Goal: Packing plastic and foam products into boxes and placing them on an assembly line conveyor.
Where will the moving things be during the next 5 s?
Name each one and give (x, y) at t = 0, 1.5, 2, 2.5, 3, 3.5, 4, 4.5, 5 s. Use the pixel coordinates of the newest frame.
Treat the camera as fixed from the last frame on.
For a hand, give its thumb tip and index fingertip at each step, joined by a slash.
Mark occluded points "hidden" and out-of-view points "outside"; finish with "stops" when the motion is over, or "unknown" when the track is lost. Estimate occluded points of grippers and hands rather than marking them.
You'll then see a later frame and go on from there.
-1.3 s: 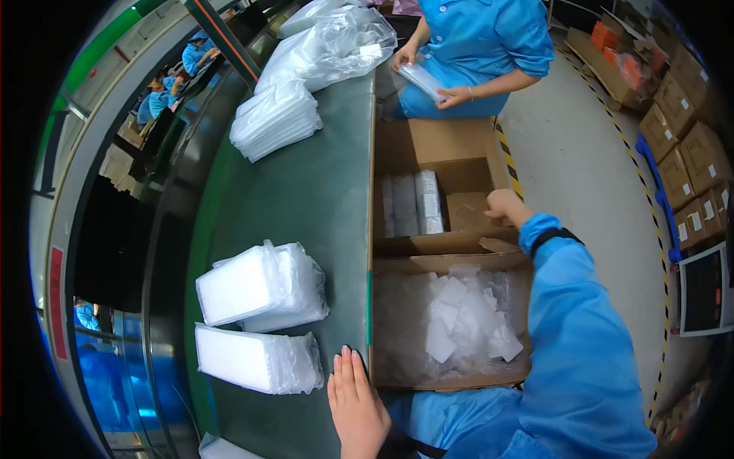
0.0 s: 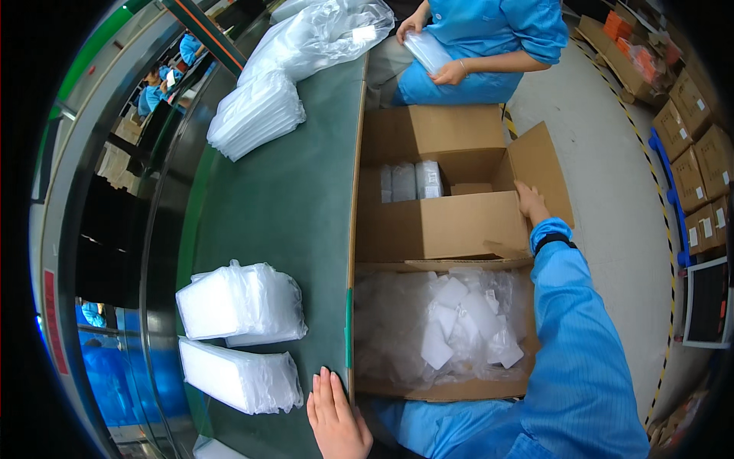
clear plastic case: (225, 372) (225, 372) (225, 372) (225, 372) (225, 372) (225, 372) (225, 372) (198, 322) (489, 357)
right hand: (521, 197)/(519, 181) (542, 251)/(542, 250) (536, 240)/(536, 230) (511, 269)/(514, 253) (510, 254)/(508, 243) (533, 214)/(534, 204) (361, 317)/(350, 309) (241, 315)/(221, 277) (509, 333)/(502, 316)

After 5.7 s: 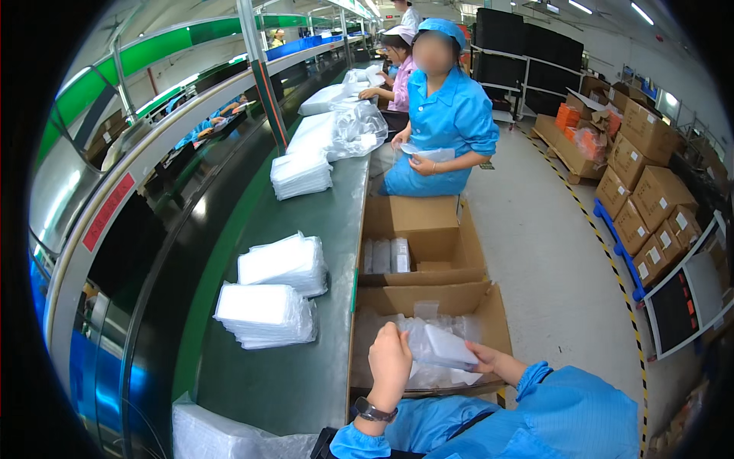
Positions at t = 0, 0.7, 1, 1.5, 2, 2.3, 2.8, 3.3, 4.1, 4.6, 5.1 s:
clear plastic case: (447, 348) (473, 315) (450, 237) hidden hidden hidden hidden hidden hidden hidden hidden
clear plastic case: (257, 304) (257, 304) (257, 304) (247, 303) (344, 333) (420, 329) (422, 346) (432, 338) (452, 250) hidden hidden
left hand: (411, 334)/(400, 340) (414, 362)/(401, 353) (355, 345)/(334, 334) (329, 357)/(311, 348) (308, 334)/(314, 341) (405, 328)/(407, 333) (401, 333)/(387, 341) (388, 332)/(383, 339) (383, 349)/(378, 344) (366, 356)/(354, 360) (346, 353)/(335, 362)
right hand: (462, 340)/(447, 347) (485, 300)/(490, 311) (455, 240)/(468, 230) (278, 306)/(285, 282) (377, 304)/(371, 292) (438, 310)/(433, 303) (437, 335)/(425, 342) (465, 318)/(450, 334) (474, 243)/(470, 250) (322, 295)/(320, 281) (296, 295)/(295, 277)

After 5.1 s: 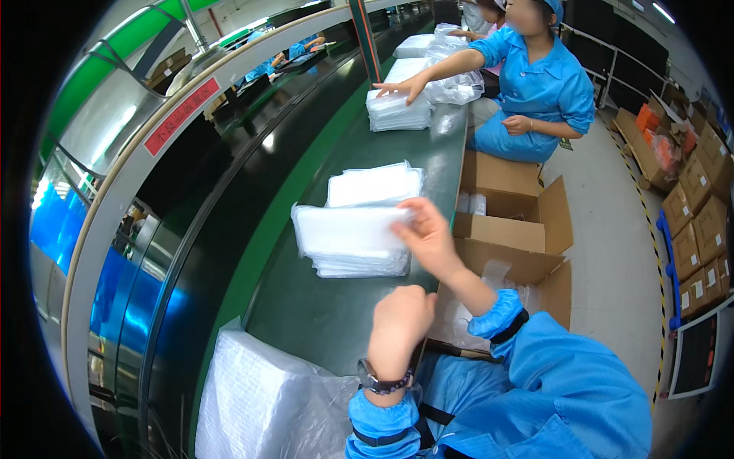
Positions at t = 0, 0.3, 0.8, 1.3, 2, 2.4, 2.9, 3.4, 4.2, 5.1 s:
clear plastic case: (352, 231) (476, 273) (493, 318) (505, 307) (549, 308) (525, 198) hidden hidden hidden hidden
clear plastic case: hidden (355, 237) (355, 237) (355, 237) (355, 237) (355, 237) (348, 241) (444, 235) (503, 309) (533, 198)
left hand: (434, 297)/(418, 305) (441, 261)/(440, 272) (481, 302)/(473, 304) (464, 291)/(460, 297) (473, 311)/(474, 285) (475, 293)/(473, 274) (479, 326)/(464, 323) (449, 296)/(437, 303) (483, 291)/(474, 293) (475, 318)/(464, 310)
right hand: (397, 227)/(396, 209) (502, 261)/(498, 247) (505, 318)/(494, 318) (540, 298)/(515, 298) (548, 294)/(549, 307) (528, 213)/(534, 212) (378, 246)/(384, 222) (458, 230)/(447, 219) (512, 297)/(502, 298) (554, 207)/(550, 219)

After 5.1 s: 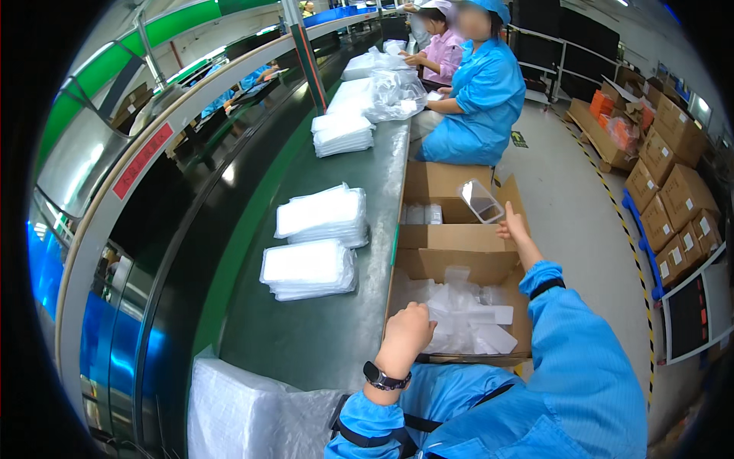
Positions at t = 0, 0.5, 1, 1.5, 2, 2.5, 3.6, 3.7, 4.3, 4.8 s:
clear plastic case: (303, 262) (304, 256) (330, 214) (452, 268) (451, 277) (470, 273) (458, 206) hidden hidden hidden
clear plastic case: hidden hidden (307, 272) (307, 272) (307, 272) (307, 272) (307, 272) (307, 272) (307, 255) (466, 294)
left hand: (434, 323)/(421, 317) (444, 338)/(430, 336) (405, 294)/(397, 297) (414, 280)/(423, 283) (421, 279)/(419, 288) (411, 284)/(403, 288) (389, 294)/(371, 279) (399, 310)/(383, 301) (395, 312)/(380, 322) (461, 296)/(455, 297)
right hand: (506, 207)/(503, 219) (325, 275)/(329, 239) (369, 235)/(362, 222) (487, 267)/(476, 240) (471, 279)/(465, 273) (496, 271)/(489, 288) (448, 213)/(447, 213) (398, 210)/(400, 199) (342, 261)/(342, 237) (476, 293)/(471, 275)

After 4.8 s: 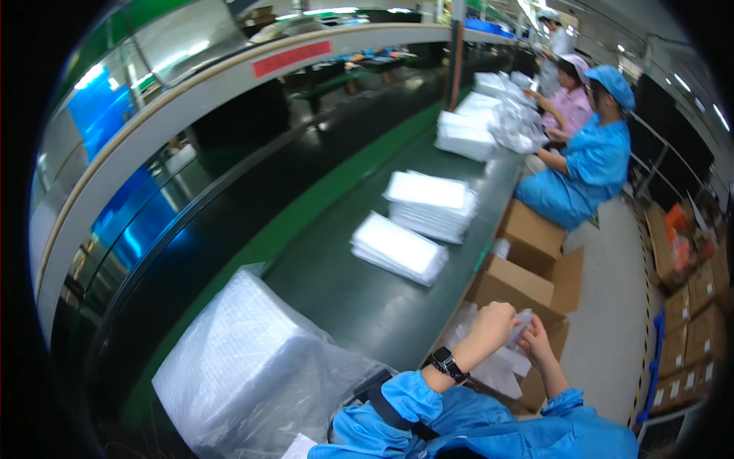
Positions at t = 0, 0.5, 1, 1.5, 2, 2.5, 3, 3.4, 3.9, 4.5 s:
clear plastic case: (518, 327) (508, 341) (561, 274) hidden hidden hidden hidden hidden hidden hidden
clear plastic case: (397, 244) (397, 244) (397, 244) (397, 244) (407, 253) (533, 316) (527, 341) (524, 341) (558, 278) hidden
left hand: (521, 324)/(513, 324) (486, 322)/(488, 319) (481, 359)/(478, 347) (488, 364)/(486, 362) (490, 352)/(483, 353) (528, 317)/(518, 318) (525, 328)/(518, 327) (479, 323)/(483, 312) (481, 351)/(473, 343) (477, 361)/(475, 355)
right hand: (521, 331)/(523, 314) (521, 351)/(516, 354) (580, 285)/(573, 287) (464, 236)/(465, 223) (439, 255)/(447, 238) (545, 312)/(548, 301) (541, 338)/(519, 331) (551, 335)/(548, 348) (582, 280)/(569, 290) (408, 414)/(394, 384)

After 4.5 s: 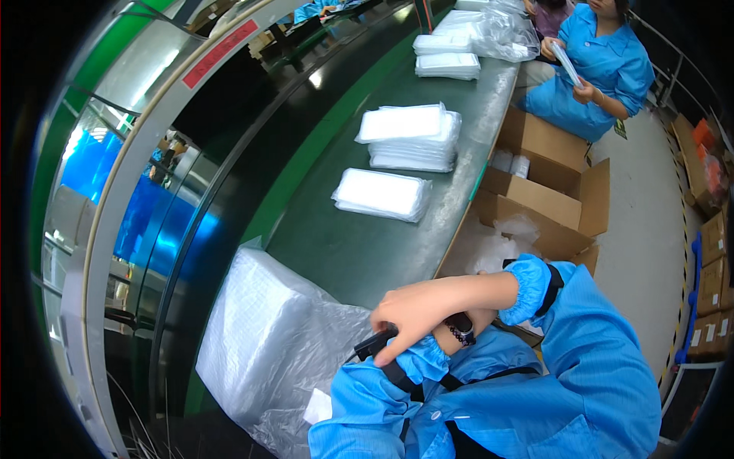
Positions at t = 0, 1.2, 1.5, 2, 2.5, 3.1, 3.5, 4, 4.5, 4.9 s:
clear plastic case: (380, 192) (376, 195) (379, 178) (509, 237) (508, 258) (555, 248) (564, 160) hidden hidden hidden
clear plastic case: hidden hidden (379, 196) (379, 196) (379, 196) (379, 196) (379, 196) (374, 199) (489, 242) (498, 260)
left hand: (493, 298)/(491, 290) (485, 250)/(484, 242) (483, 246)/(481, 240) (477, 235)/(481, 227) (477, 241)/(465, 243) (470, 289)/(477, 274) (479, 301)/(478, 295) (474, 309)/(476, 300) (433, 212)/(434, 230) (483, 260)/(473, 261)
right hand: (391, 370)/(390, 335) (401, 215)/(408, 181) (414, 184)/(416, 156) (529, 242)/(535, 224) (523, 257)/(516, 247) (570, 244)/(568, 254) (559, 182)/(564, 179) (396, 215)/(407, 183) (515, 249)/(514, 233) (515, 262)/(510, 247)

